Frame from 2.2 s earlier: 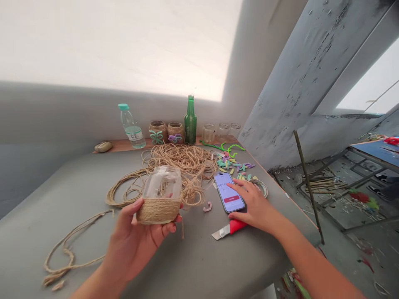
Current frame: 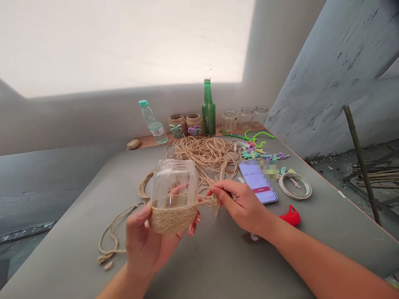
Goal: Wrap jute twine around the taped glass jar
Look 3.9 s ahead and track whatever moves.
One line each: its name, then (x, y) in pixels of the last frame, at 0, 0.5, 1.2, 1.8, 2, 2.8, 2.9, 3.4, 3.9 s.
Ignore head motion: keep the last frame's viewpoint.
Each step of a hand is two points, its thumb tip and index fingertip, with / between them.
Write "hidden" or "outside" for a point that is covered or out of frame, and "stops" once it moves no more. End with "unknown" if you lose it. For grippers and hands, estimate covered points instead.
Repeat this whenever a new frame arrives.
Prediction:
twine-wrapped taped glass jar: (174, 197) (169, 191) (181, 196) (184, 205) (182, 206) (192, 193) (192, 192) (184, 190) (189, 196)
left hand: (153, 202)/(188, 187) (146, 196)/(180, 180) (165, 198)/(193, 190) (162, 205)/(196, 191) (159, 209)/(195, 194) (195, 204)/(198, 199) (193, 204)/(198, 198) (187, 197)/(197, 197) (178, 202)/(198, 196)
right hand: (214, 191)/(209, 198) (223, 191)/(216, 179) (214, 217)/(211, 223) (208, 217)/(212, 220) (205, 216)/(207, 193) (204, 207)/(207, 182) (204, 205)/(209, 181) (211, 203)/(208, 205) (207, 208)/(205, 188)

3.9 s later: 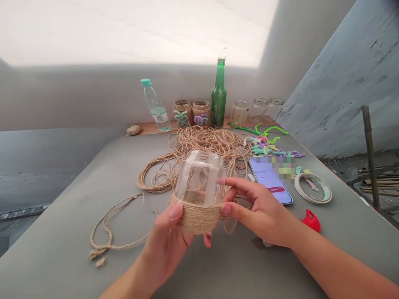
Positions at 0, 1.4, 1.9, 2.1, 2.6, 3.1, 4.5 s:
twine-wrapped taped glass jar: (199, 193) (193, 201) (192, 193) (186, 193) (193, 199) (196, 192) hidden
long tangled jute twine: (211, 145) (210, 149) (210, 148) (210, 150) (210, 148) (212, 150) (201, 157)
left hand: (186, 199)/(208, 193) (172, 197)/(211, 194) (195, 200)/(196, 186) (177, 193)/(195, 186) (177, 190)/(207, 191) (194, 197)/(196, 184) unknown
right hand: (220, 209)/(215, 184) (217, 214)/(212, 185) (215, 214)/(214, 189) (221, 209)/(214, 204) (220, 211)/(215, 212) (220, 211)/(217, 209) (229, 198)/(211, 189)

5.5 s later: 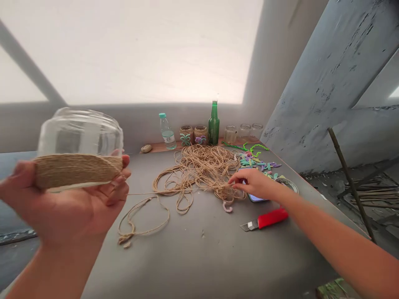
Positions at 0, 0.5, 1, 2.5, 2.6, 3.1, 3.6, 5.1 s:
long tangled jute twine: (204, 169) (204, 170) (206, 163) (210, 159) (209, 159) (210, 159) (209, 157) (207, 156)
right hand: (231, 187)/(230, 182) (215, 168)/(213, 157) (200, 181)/(198, 174) (204, 197)/(207, 192) (207, 193)/(207, 194) (216, 182)/(212, 182) (215, 188)/(211, 185) (218, 191)/(205, 181)

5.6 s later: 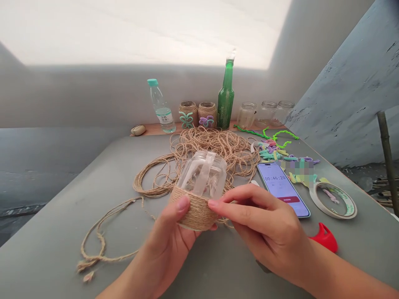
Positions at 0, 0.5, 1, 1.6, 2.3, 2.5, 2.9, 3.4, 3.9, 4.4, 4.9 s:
twine-wrapped taped glass jar: (200, 191) (190, 187) (193, 188) (195, 187) (191, 188) (192, 189) (196, 191) (197, 191) (191, 190) (200, 191) (193, 188)
left hand: (190, 193)/(207, 191) (172, 185)/(196, 184) (173, 185)/(203, 184) (181, 189)/(200, 185) (173, 183)/(205, 187) (174, 183)/(205, 187) (176, 183)/(197, 175) (187, 190)/(203, 184) (180, 186)/(202, 181) (189, 193)/(206, 189) (180, 187)/(202, 183)
right hand: (234, 217)/(211, 204) (237, 212)/(214, 203) (237, 214)/(214, 204) (235, 222)/(211, 208) (238, 214)/(214, 204) (237, 215)/(214, 206) (236, 220)/(213, 210) (233, 227)/(210, 210) (234, 219)/(212, 206) (233, 223)/(210, 210) (233, 219)/(211, 204)

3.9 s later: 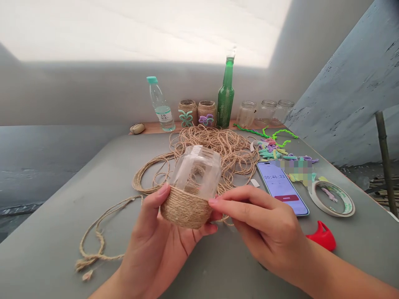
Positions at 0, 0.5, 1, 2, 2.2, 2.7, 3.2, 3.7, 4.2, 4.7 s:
twine-wrapped taped glass jar: (191, 188) (200, 189) (193, 186) (198, 187) (194, 186) (195, 187) (192, 186) (188, 186) (191, 186) (195, 189)
left hand: (181, 184)/(203, 179) (190, 191)/(207, 188) (181, 185)/(202, 181) (185, 186)/(200, 179) (181, 184)/(196, 178) (178, 181)/(192, 172) (179, 183)/(196, 176) (171, 183)/(197, 179) (169, 181)/(194, 178) (179, 186)/(197, 183)

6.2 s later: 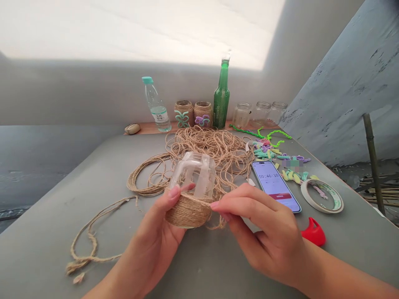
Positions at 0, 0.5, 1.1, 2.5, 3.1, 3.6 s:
twine-wrapped taped glass jar: (192, 190) (167, 184) hidden (185, 202) (176, 210) (173, 206)
left hand: (179, 185)/(194, 179) (147, 177)/(168, 165) unknown
right hand: (231, 219)/(213, 211) (226, 197)/(216, 192) (247, 182)/(233, 178) (221, 215)/(212, 220) (217, 226)/(209, 225) (233, 181)/(222, 178)

